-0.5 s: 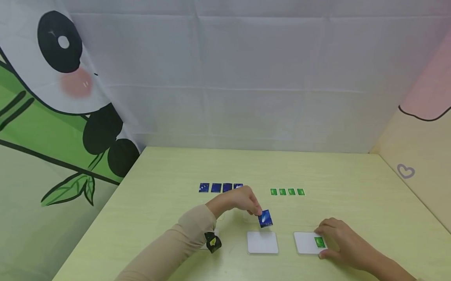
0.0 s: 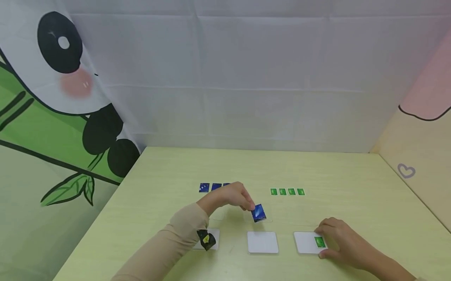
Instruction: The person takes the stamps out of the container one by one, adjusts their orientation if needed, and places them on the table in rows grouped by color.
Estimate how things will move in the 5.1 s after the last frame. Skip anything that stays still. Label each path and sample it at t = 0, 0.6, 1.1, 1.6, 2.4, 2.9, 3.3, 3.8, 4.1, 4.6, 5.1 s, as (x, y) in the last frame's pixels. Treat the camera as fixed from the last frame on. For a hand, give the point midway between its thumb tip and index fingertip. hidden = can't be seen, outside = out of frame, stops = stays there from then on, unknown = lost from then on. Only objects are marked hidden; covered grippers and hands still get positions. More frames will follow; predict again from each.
blue stamp: (259, 213) (251, 210) (237, 218) (226, 223) (210, 216) (203, 212) (198, 212) (190, 209) (184, 205) stops
left hand: (248, 208) (240, 206) (227, 213) (215, 217) (200, 210) (194, 206) (189, 206) (182, 203) (177, 200) stops
right hand: (308, 243) (308, 244) (304, 255) (300, 269) stops

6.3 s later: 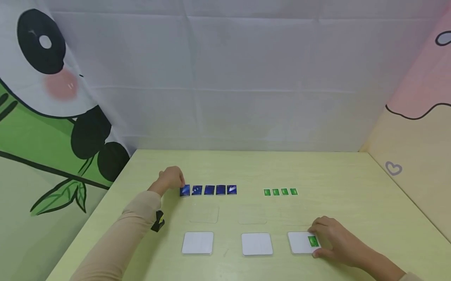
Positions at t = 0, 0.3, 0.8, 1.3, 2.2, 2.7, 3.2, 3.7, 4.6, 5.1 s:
left hand: (177, 186) (178, 185) (179, 185) (179, 185) (183, 184) (193, 187) (203, 191) (214, 198) (231, 206) (239, 210)

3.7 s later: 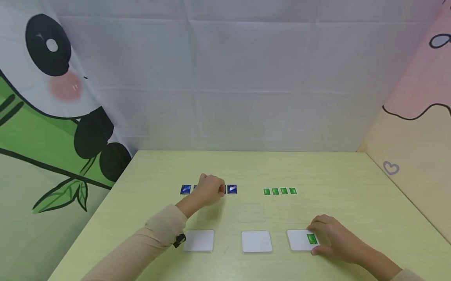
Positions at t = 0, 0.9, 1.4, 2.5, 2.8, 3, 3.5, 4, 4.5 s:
left hand: (217, 194) (234, 201) (241, 205) (262, 208) (267, 209) (269, 210) (278, 214) (285, 218) (295, 224)
right hand: (301, 240) (301, 241) (301, 241) (305, 229) stops

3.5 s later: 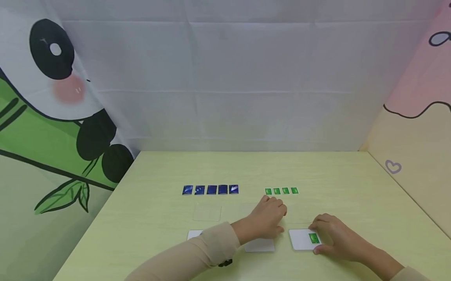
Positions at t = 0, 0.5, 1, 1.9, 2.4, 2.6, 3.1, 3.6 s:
left hand: (276, 223) (284, 227) (293, 234) (305, 238) (307, 237) (306, 236) (302, 235) (298, 232)

